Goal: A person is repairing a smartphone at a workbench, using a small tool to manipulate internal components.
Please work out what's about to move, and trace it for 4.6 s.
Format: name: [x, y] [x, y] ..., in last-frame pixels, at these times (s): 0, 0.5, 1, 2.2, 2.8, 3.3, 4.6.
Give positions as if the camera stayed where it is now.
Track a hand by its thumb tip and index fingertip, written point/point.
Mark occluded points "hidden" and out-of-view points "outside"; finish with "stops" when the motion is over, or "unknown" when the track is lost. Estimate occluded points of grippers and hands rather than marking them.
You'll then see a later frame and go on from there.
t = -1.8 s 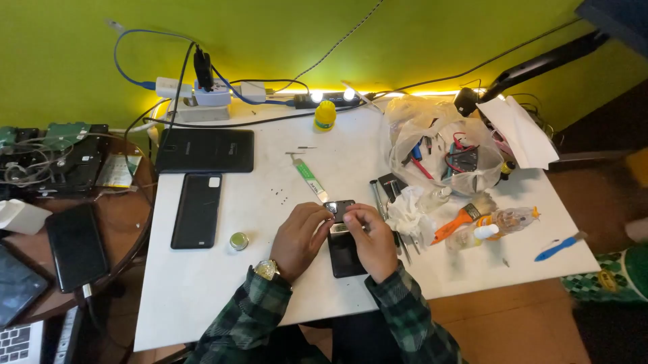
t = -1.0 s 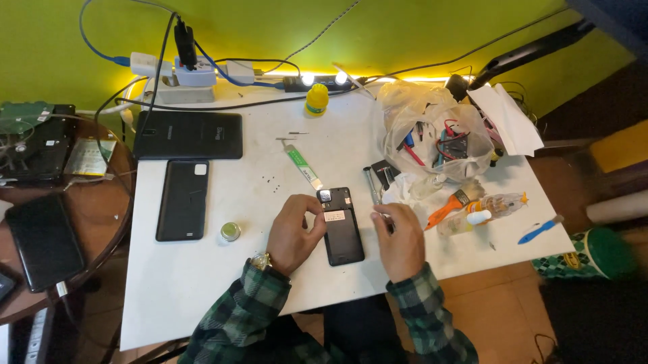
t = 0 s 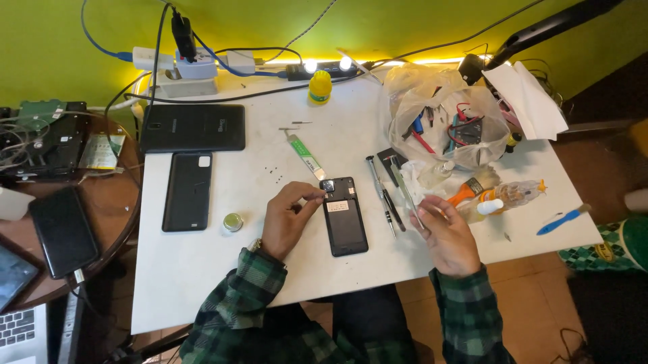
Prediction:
metal tweezers: [407, 194] [428, 210] [387, 216] [362, 216] [362, 216] [371, 218] [380, 210]
left hand: [318, 202]/[324, 193] [319, 201]/[322, 195] [322, 204]/[322, 197] [328, 213]/[313, 201] [328, 214]/[315, 203] [330, 213]/[320, 196] [331, 210]/[344, 200]
right hand: [421, 212]/[429, 198] [415, 225]/[436, 182] [369, 233]/[399, 185] [354, 212]/[353, 205] [350, 214]/[352, 208] [357, 212]/[361, 212] [360, 207]/[367, 206]

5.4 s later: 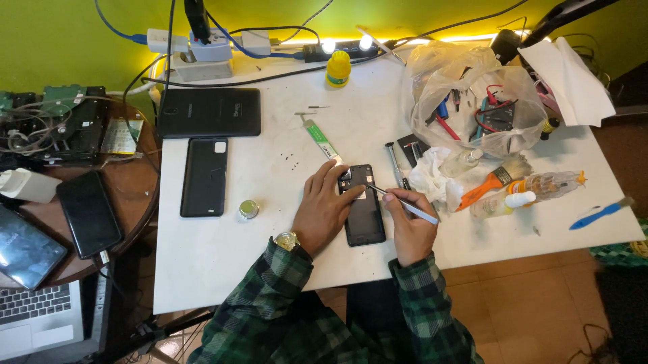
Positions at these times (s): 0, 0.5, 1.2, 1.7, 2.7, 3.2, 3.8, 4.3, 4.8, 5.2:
metal tweezers: [403, 203] [387, 205] [356, 198] [361, 197] [372, 195] [393, 192] stops
left hand: [347, 199]/[361, 189] [306, 176]/[315, 168] [301, 177]/[311, 169] [314, 182]/[322, 177] [332, 184]/[331, 172] [341, 191]/[336, 182] [347, 197]/[339, 176] stops
right hand: [388, 195]/[393, 194] [374, 200]/[378, 192] [346, 195]/[349, 190] [347, 193]/[351, 188] [362, 194]/[368, 190] [378, 186]/[385, 185] [385, 181]/[391, 179] stops

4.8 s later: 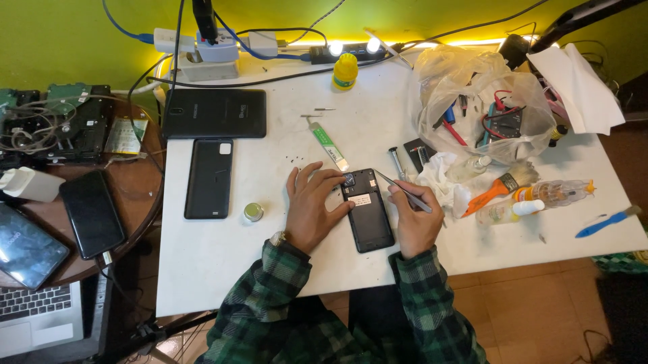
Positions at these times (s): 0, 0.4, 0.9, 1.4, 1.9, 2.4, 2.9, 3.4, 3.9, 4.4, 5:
metal tweezers: [403, 191] [404, 194] [370, 209] [364, 206] [374, 197] [375, 197] [373, 195] [373, 195] [378, 196] stops
left hand: [353, 202]/[344, 182] [354, 203]/[341, 181] [312, 196]/[327, 173] [312, 197]/[326, 176] [325, 196]/[336, 181] stops
right hand: [393, 188]/[400, 184] [394, 189]/[400, 186] [359, 204]/[363, 201] [353, 203]/[357, 199] [361, 196]/[368, 192] [362, 194]/[368, 188] [362, 193]/[367, 187] [361, 193]/[367, 186] [364, 193]/[370, 187] [370, 193]/[378, 187] [371, 191]/[375, 187]

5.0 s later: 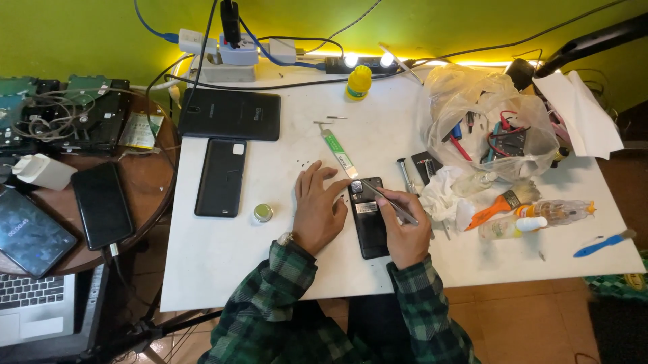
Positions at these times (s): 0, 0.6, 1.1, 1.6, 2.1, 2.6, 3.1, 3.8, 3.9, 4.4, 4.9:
metal tweezers: [391, 203] [397, 192] [394, 166] [388, 165] stops
left hand: [337, 202]/[349, 185] [338, 199]/[348, 184] [339, 199]/[351, 183] [336, 199]/[352, 184] [337, 199]/[352, 181] [335, 197]/[352, 183] [333, 194]/[340, 168] stops
right hand: [382, 198]/[386, 194] [398, 184]/[384, 181] [377, 169]/[387, 156] [379, 168]/[383, 157] [375, 169]/[377, 160] stops

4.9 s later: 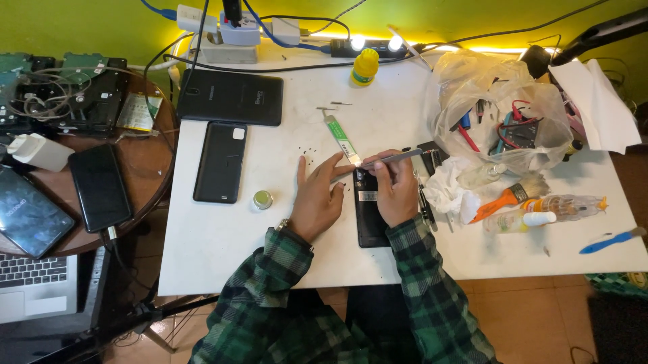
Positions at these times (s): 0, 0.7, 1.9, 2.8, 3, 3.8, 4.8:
metal tweezers: [389, 159] [389, 159] [370, 184] [432, 245] [451, 266] [435, 288] [431, 289]
left hand: [339, 186]/[343, 155] [334, 182]/[336, 151] [307, 171]/[316, 161] [364, 233]/[367, 219] [395, 257]/[394, 238] [392, 253]/[400, 244] [389, 254]/[398, 246]
right hand: [380, 159]/[381, 154] [381, 159]/[381, 155] [367, 188]/[358, 181] [421, 243]/[420, 238] [439, 263]/[440, 258] [425, 277]/[429, 279] [420, 278]/[425, 281]

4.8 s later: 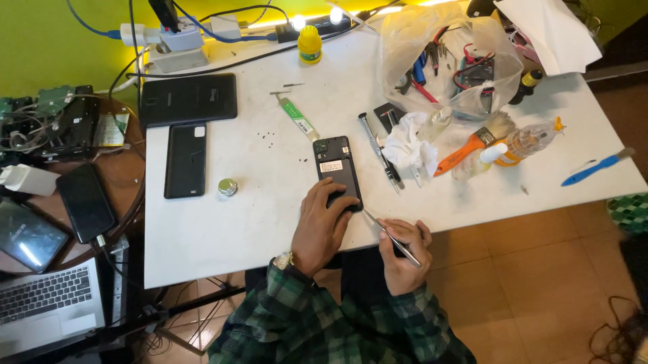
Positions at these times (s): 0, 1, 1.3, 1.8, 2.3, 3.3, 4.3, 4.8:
metal tweezers: [392, 238] [393, 237] [392, 237] [392, 235] [392, 237] [362, 181] [316, 129] [313, 131]
left hand: [349, 213]/[357, 203] [347, 214]/[361, 210] [347, 214]/[362, 210] [346, 215]/[361, 210] [345, 213]/[353, 200] [298, 176]/[295, 165] [289, 159]/[287, 155] [288, 159]/[286, 154]
right hand: [380, 229]/[386, 232] [380, 228]/[385, 230] [377, 228]/[383, 229] [379, 227]/[383, 229] [378, 229]/[383, 231] [346, 183]/[350, 173] [314, 138]/[313, 98] [310, 141]/[309, 101]

